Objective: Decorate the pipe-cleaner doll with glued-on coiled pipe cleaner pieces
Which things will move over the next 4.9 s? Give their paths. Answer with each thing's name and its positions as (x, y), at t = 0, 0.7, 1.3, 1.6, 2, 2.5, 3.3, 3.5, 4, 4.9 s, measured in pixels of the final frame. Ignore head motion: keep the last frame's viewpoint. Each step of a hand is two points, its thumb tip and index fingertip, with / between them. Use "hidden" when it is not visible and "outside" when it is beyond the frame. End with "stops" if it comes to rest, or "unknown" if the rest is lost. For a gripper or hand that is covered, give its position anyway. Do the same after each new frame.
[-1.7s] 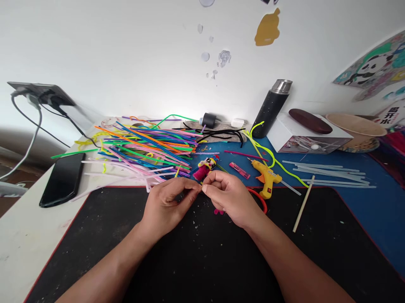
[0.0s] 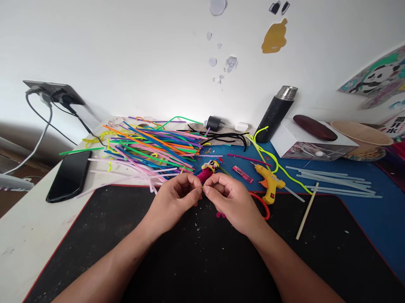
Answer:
left hand: (207, 189)/(201, 190) (211, 190)/(202, 192) (210, 186)/(202, 190) (210, 188)/(203, 190) (205, 182)/(202, 186) (207, 188)/(203, 192) (201, 197)/(198, 197) (201, 197)/(199, 197) (209, 190)/(198, 193) (202, 192)/(199, 194)
right hand: (202, 187)/(205, 190) (204, 189)/(206, 191) (203, 188)/(206, 189) (202, 188)/(207, 190) (206, 185)/(210, 187) (205, 193)/(207, 193) (204, 197)/(205, 196) (204, 197)/(205, 196) (203, 191)/(204, 192) (204, 192)/(203, 195)

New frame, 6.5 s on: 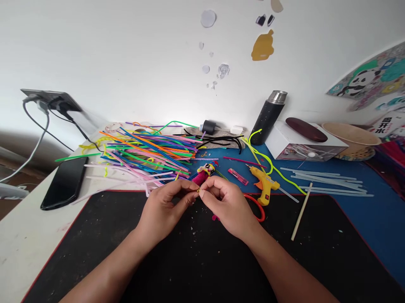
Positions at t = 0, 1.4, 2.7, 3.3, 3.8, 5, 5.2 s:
left hand: (197, 193)/(199, 191) (201, 191)/(198, 193) (197, 186)/(193, 198) stops

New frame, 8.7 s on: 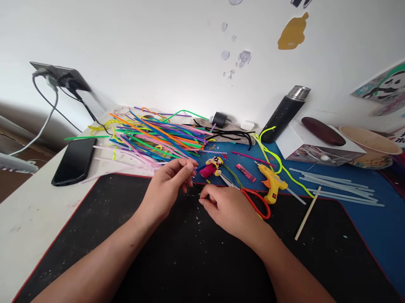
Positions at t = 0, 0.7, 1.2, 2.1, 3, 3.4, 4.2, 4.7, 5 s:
small yellow pipe cleaner coil: (203, 190) (199, 201) (199, 201) (199, 201) (199, 201) hidden hidden hidden hidden
short yellow pipe cleaner piece: hidden hidden hidden hidden (202, 192) (202, 192) (205, 183) stops
left hand: (197, 163)/(196, 170) (198, 166)/(197, 173) (201, 185)/(196, 201) (198, 198)/(198, 199) (197, 193)/(198, 197) (196, 197)/(198, 200) (210, 181)/(202, 185) (212, 181)/(206, 188) (212, 184)/(205, 188)
right hand: (204, 200)/(203, 202) (209, 199)/(206, 201) (210, 196)/(207, 200) (206, 198)/(207, 204) (207, 192)/(203, 194) (207, 194)/(205, 197) (208, 185)/(205, 183) (211, 185)/(209, 189) (212, 184)/(210, 188)

